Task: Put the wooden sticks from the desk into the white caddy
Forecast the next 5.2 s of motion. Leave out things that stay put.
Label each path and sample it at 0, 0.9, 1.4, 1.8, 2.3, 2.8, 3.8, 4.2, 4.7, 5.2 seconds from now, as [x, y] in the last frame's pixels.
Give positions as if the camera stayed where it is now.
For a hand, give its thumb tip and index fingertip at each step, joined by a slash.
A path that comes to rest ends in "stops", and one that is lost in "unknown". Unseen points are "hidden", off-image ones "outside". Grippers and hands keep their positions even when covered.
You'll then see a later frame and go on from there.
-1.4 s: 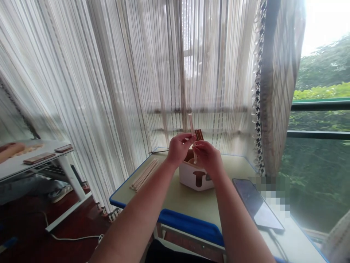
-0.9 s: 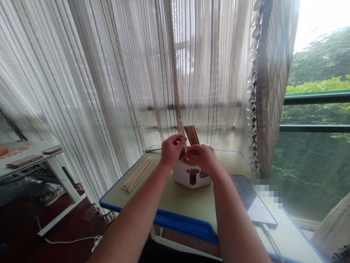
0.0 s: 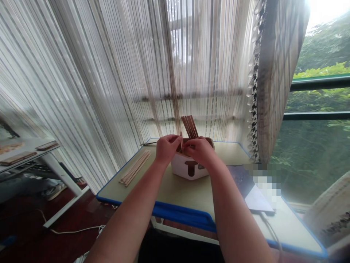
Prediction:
light wooden stick: hidden hidden hidden hidden hidden [132, 167] [137, 173] [132, 173] [135, 174] [135, 173]
left hand: [182, 138]/[181, 138] [178, 141]/[176, 142] [133, 165]/[129, 160] [124, 172]/[125, 174] [120, 171]/[122, 171] [124, 169]/[126, 170] [122, 168]/[126, 167] [111, 170]/[122, 169] [115, 173]/[118, 174] [105, 175]/[107, 173]
right hand: [187, 147]/[183, 148] [187, 150]/[181, 151] [153, 173]/[142, 167] [153, 180]/[148, 173] [152, 180]/[147, 177] [153, 180]/[148, 176] [151, 175]/[147, 165] [148, 174]/[147, 175] [149, 174]/[148, 175] [152, 172]/[152, 168]

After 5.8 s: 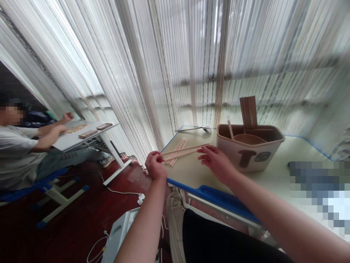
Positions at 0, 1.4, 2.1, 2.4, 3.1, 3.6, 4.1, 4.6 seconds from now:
light wooden stick: [183, 152] [182, 152] [196, 118] [210, 109] [236, 114] [236, 121] [236, 125] [235, 125]
left hand: [157, 155]/[159, 154] [160, 154]/[159, 152] [183, 109]/[184, 110] [203, 105]/[203, 108] [230, 104]/[227, 106] [236, 107]/[233, 108] [235, 108]/[232, 110] [233, 114]/[231, 115]
right hand: [204, 147]/[202, 148] [206, 147]/[204, 148] [220, 145]/[219, 145] [239, 130]/[237, 127] [244, 132]/[240, 135] [244, 132]/[241, 133] [242, 136]/[240, 139] [242, 134]/[239, 138]

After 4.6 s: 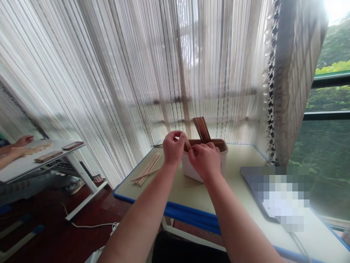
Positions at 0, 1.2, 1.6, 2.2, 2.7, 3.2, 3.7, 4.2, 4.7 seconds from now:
light wooden stick: [147, 175] [147, 175] [147, 175] [146, 171] [145, 167] [146, 172] [147, 168] [136, 177] [138, 178]
left hand: [183, 134]/[183, 133] [180, 142]/[177, 139] [155, 169]/[153, 165] [152, 170]/[153, 169] [152, 169]/[155, 166] [154, 171]/[157, 170] [149, 169]/[151, 164] [137, 169]/[135, 160] [135, 166]/[131, 161]
right hand: [193, 150]/[193, 153] [192, 149]/[193, 150] [176, 163]/[172, 155] [169, 173]/[167, 171] [167, 171]/[165, 167] [166, 166]/[165, 165] [171, 163]/[170, 160] [164, 174]/[163, 171] [166, 182]/[166, 184]

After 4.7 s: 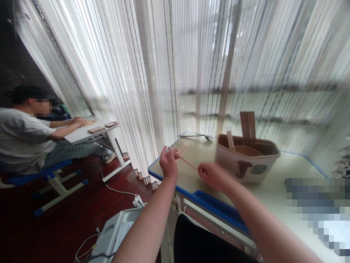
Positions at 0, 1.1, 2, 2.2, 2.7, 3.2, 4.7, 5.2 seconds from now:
light wooden stick: [184, 160] [235, 113] [236, 128] [237, 130] [239, 133] [238, 137] [232, 136] [230, 140]
left hand: [171, 150]/[166, 145] [220, 107]/[217, 107] [231, 128]/[230, 125] [231, 130]/[230, 122] [232, 129]/[233, 120] [234, 130]/[235, 124] [225, 133]/[226, 130] [188, 149]/[189, 146]
right hand: [200, 171]/[199, 173] [242, 135]/[240, 137] [238, 142]/[234, 141] [239, 143]/[236, 146] [240, 144]/[236, 148] [239, 144]/[237, 151] [240, 142]/[238, 144] [209, 160]/[204, 147]

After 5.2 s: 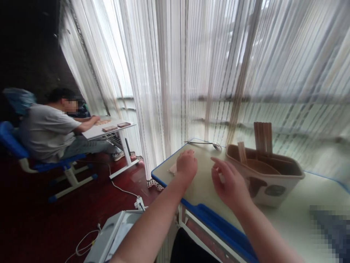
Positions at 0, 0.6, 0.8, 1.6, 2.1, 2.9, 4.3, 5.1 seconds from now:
light wooden stick: hidden hidden hidden [187, 159] [194, 152] [203, 127] [226, 134] [232, 141]
left hand: [194, 157]/[194, 155] [184, 166]/[186, 165] [185, 167]/[187, 167] [186, 164]/[187, 163] [189, 160]/[189, 155] [208, 131]/[205, 128] [229, 139]/[229, 140] [231, 146]/[229, 147]
right hand: [215, 173]/[211, 159] [207, 177]/[203, 170] [207, 177]/[203, 170] [207, 175]/[207, 163] [208, 175]/[207, 166] [219, 166]/[211, 164] [237, 117]/[235, 118] [233, 121]/[231, 118]

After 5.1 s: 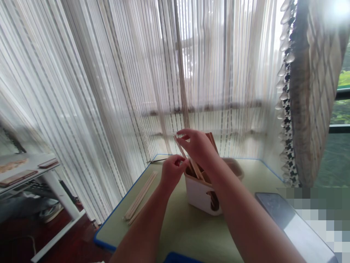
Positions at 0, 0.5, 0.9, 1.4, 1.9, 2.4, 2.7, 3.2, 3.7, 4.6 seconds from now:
light wooden stick: [186, 157] [184, 157] [184, 157] [185, 157] [186, 161] [186, 159] [184, 158] [185, 168] hidden hidden
left hand: [186, 161]/[185, 163] [184, 158]/[184, 158] [185, 160]/[184, 159] [186, 160]/[184, 159] [188, 160]/[186, 157] [189, 161]/[187, 158] [189, 160]/[187, 155] [170, 169]/[163, 162] [148, 200]/[142, 199] [139, 198]/[143, 196]
right hand: [180, 139]/[178, 134] [179, 139]/[177, 138] [180, 139]/[177, 139] [178, 141]/[176, 140] [181, 147]/[181, 149] [180, 144]/[184, 147] [180, 144]/[183, 147] [184, 139]/[184, 138] [145, 183]/[141, 177] [148, 173]/[146, 162]

